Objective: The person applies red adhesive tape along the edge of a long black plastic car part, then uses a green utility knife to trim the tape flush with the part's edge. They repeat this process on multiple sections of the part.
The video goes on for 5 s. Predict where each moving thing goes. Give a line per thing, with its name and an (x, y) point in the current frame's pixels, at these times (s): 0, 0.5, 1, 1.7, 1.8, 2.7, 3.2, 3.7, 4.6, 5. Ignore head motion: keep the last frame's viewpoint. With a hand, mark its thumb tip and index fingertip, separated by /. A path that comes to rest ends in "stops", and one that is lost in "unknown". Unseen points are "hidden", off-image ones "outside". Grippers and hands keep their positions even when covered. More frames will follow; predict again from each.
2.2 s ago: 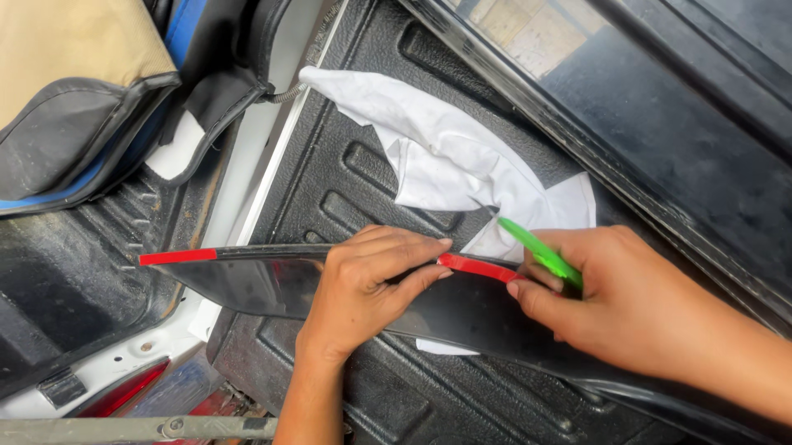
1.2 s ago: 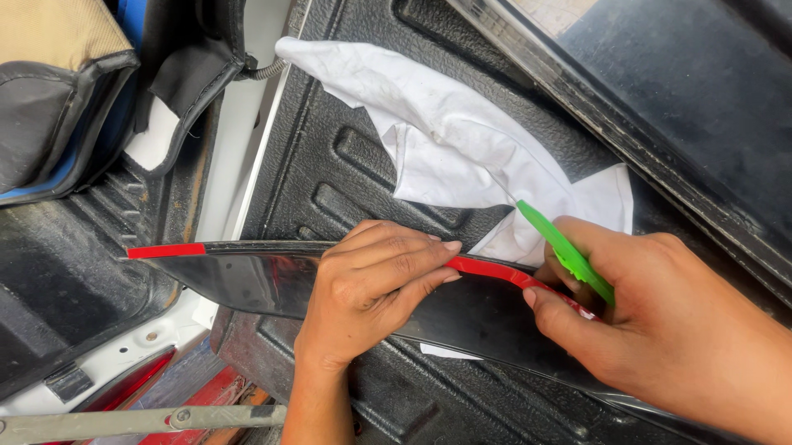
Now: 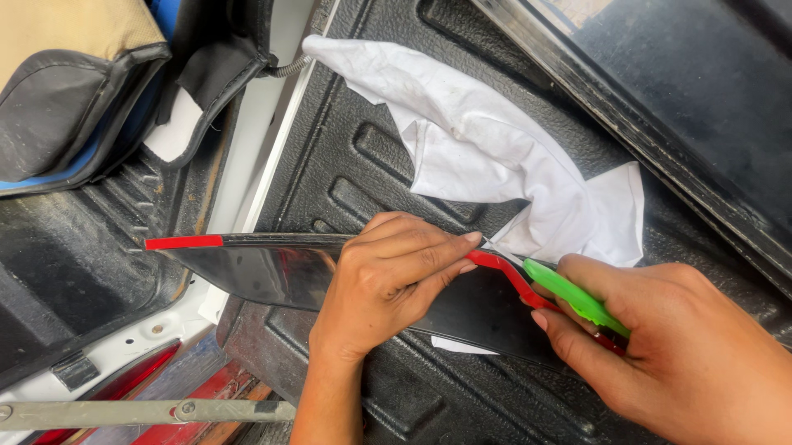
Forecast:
long curved black plastic car trim: (507, 319) (517, 322) (530, 322) (532, 325) (530, 325) (537, 329) (548, 333) (530, 352) (545, 368) (542, 366)
green utility knife: (572, 294) (595, 273) (609, 244) (613, 247) (613, 249) (609, 261) (587, 254) (585, 276) (584, 299) (578, 293)
roll of red adhesive tape: (604, 339) (625, 327) hidden hidden hidden hidden hidden hidden hidden hidden
left hand: (469, 270)/(476, 235) (470, 263)/(475, 227) (469, 261)/(471, 231) (466, 274)/(470, 248) (466, 274)/(471, 246) (490, 257)/(479, 249) (507, 260)/(480, 253) (483, 296)/(466, 291) (503, 316)/(485, 304) (501, 313)/(474, 310)
right hand: (545, 334)/(553, 319) (554, 311)/(551, 294) (561, 290)/(577, 293) (565, 283)/(599, 291) (572, 287)/(603, 293) (576, 299)/(605, 311) (576, 292)/(602, 306) (557, 305)/(594, 314) (562, 330)/(588, 333) (564, 327)/(592, 333)

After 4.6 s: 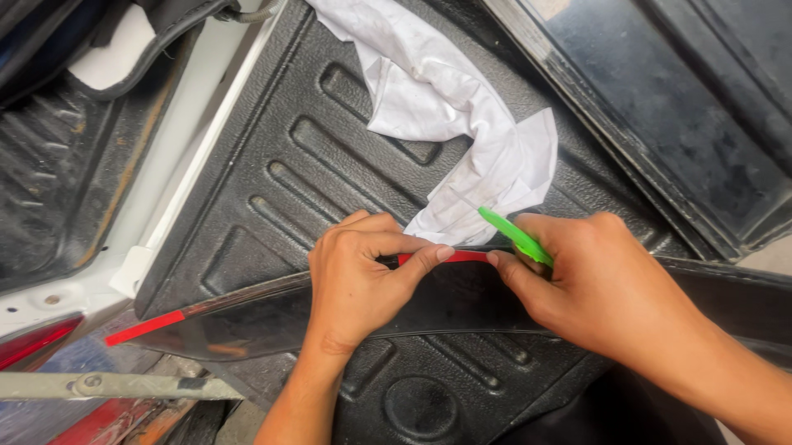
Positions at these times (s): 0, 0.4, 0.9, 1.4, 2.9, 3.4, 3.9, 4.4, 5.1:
long curved black plastic car trim: (483, 297) (480, 295) (487, 299) (486, 302) (514, 312) (529, 317) (528, 319) (524, 314) (521, 313)
green utility knife: (514, 235) (509, 230) (518, 227) (507, 222) (554, 235) (576, 230) (566, 232) (558, 235) (558, 235)
roll of red adhesive tape: hidden hidden hidden (527, 253) (571, 277) (588, 277) (584, 274) (575, 273) (574, 269)
left hand: (447, 252)/(432, 245) (446, 251)/(422, 252) (460, 250)/(418, 261) (467, 249)/(414, 263) (485, 258)/(440, 265) stops
right hand: (497, 262)/(517, 266) (498, 259)/(520, 264) (494, 258)/(524, 258) (499, 253)/(516, 252) (534, 271)/(571, 272) (543, 269)/(591, 281) (543, 264)/(577, 271) (543, 263)/(573, 265) (541, 258)/(578, 265)

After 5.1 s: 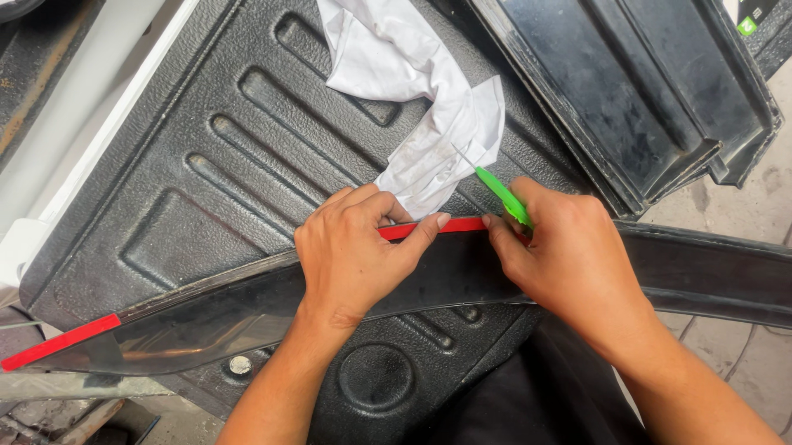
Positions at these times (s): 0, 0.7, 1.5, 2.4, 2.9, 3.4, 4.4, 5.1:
long curved black plastic car trim: (470, 269) (475, 269) (475, 272) (473, 267) (487, 272) (491, 273) (492, 270) (538, 239)
green utility knife: (501, 195) (508, 191) (492, 190) (488, 174) (508, 174) (548, 190) (543, 165) hidden
roll of red adhesive tape: (515, 225) (523, 224) (508, 221) (501, 205) (521, 206) (543, 217) (539, 208) hidden
left hand: (439, 218)/(395, 230) (442, 218)/(395, 230) (464, 220)/(389, 224) (411, 217)/(391, 206) (487, 227)/(399, 217) (483, 231)/(408, 228) (495, 232)/(436, 214) (574, 189)/(516, 172)
right hand: (487, 218)/(518, 222) (489, 216)/(525, 223) (485, 214)/(511, 212) (482, 210)/(505, 205) (494, 215)/(532, 215) (510, 226)/(549, 226) (522, 224)/(549, 197) (545, 201)/(573, 181)

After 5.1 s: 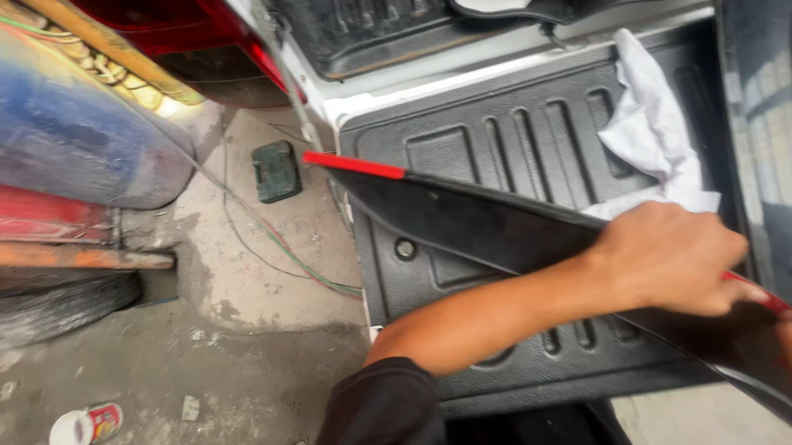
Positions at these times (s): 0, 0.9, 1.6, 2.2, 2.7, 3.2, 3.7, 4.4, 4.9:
long curved black plastic car trim: (687, 331) (590, 260) (593, 265) (557, 273) (554, 278) stops
green utility knife: hidden (605, 181) (676, 222) (580, 259) (578, 257) (577, 254) (577, 254) (578, 257) (578, 261)
roll of red adhesive tape: hidden (609, 221) (622, 237) stops
left hand: (756, 299)/(702, 270) (544, 221)/(517, 244) (546, 229)/(519, 239) (549, 229)/(527, 236) stops
right hand: (710, 308)/(745, 307) (595, 223)/(594, 209) (646, 222)/(643, 238) (573, 270)/(596, 299) (570, 267)/(597, 296) (569, 266)/(594, 296) (569, 266)/(595, 295) (569, 270)/(595, 300) (571, 275)/(598, 303)

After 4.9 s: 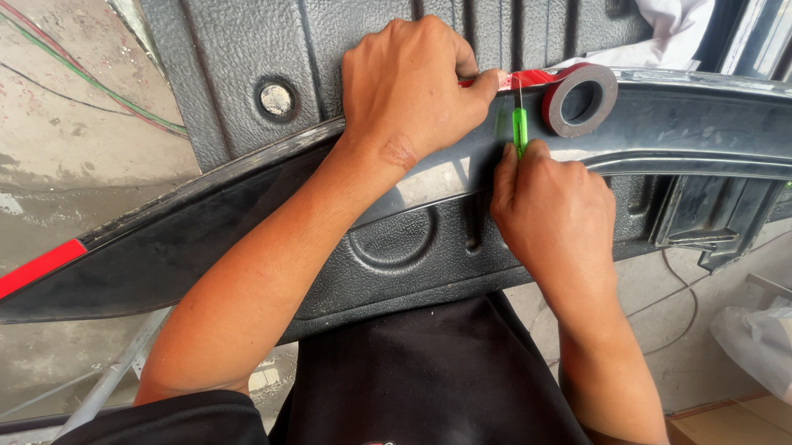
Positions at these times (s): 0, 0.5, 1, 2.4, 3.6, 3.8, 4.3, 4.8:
long curved black plastic car trim: (480, 156) (487, 151) (488, 152) (528, 143) (532, 147) (536, 153) (586, 131) (582, 133)
green utility knife: (520, 127) (524, 130) (527, 131) (618, 84) (571, 119) (556, 136) outside (778, 90)
roll of red adhesive tape: (580, 100) (580, 100) (580, 100) (576, 103) (571, 92) (569, 103) (756, 89) (684, 81)
left hand: (496, 78)/(463, 84) (493, 78)/(460, 85) (493, 79)/(462, 82) (498, 77)/(469, 78) (502, 76)/(467, 88) (505, 78)/(467, 88) (502, 81)/(513, 72) (489, 110)/(499, 71)
right hand: (507, 147)/(528, 183) (517, 149)/(540, 183) (518, 153)/(542, 186) (580, 100)/(599, 85) (601, 86)/(611, 113) (616, 74)/(614, 112) (789, 52)/outside (705, 64)/(728, 98)

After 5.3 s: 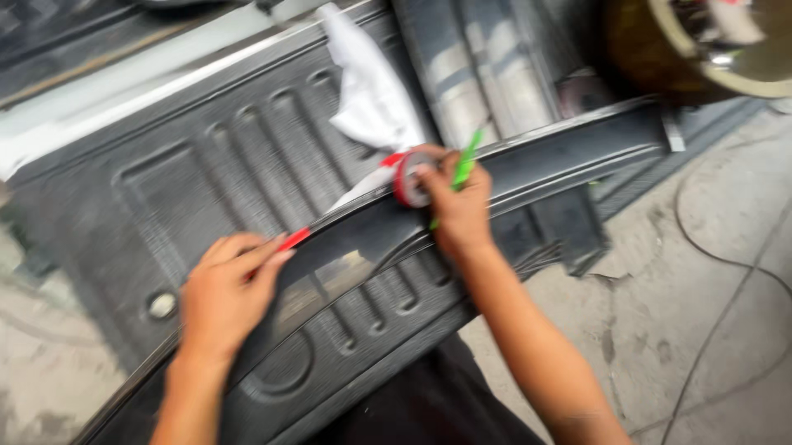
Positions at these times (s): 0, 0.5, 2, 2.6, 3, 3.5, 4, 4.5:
long curved black plastic car trim: (386, 235) (381, 235) (366, 238) (374, 232) (402, 227) (401, 221) (305, 336) hidden
green utility knife: (464, 167) (455, 161) (459, 164) (470, 160) (599, 223) (629, 278) (631, 351) (632, 436)
roll of red adhesive tape: (416, 180) (407, 179) (414, 174) (425, 175) (542, 227) (586, 265) (575, 273) (565, 425)
left hand: (282, 256)/(274, 241) (298, 229)/(267, 248) (245, 283)/(254, 261) (319, 291)/(270, 236) (373, 289)/(308, 211) (361, 211)/(332, 201) (208, 382)/(119, 368) unknown
right hand: (417, 162)/(439, 170) (409, 164)/(434, 180) (414, 157)/(437, 173) (431, 148)/(441, 158) (545, 215)/(569, 235) (586, 248)/(603, 267) (554, 247)/(570, 268) (569, 401)/(587, 433)

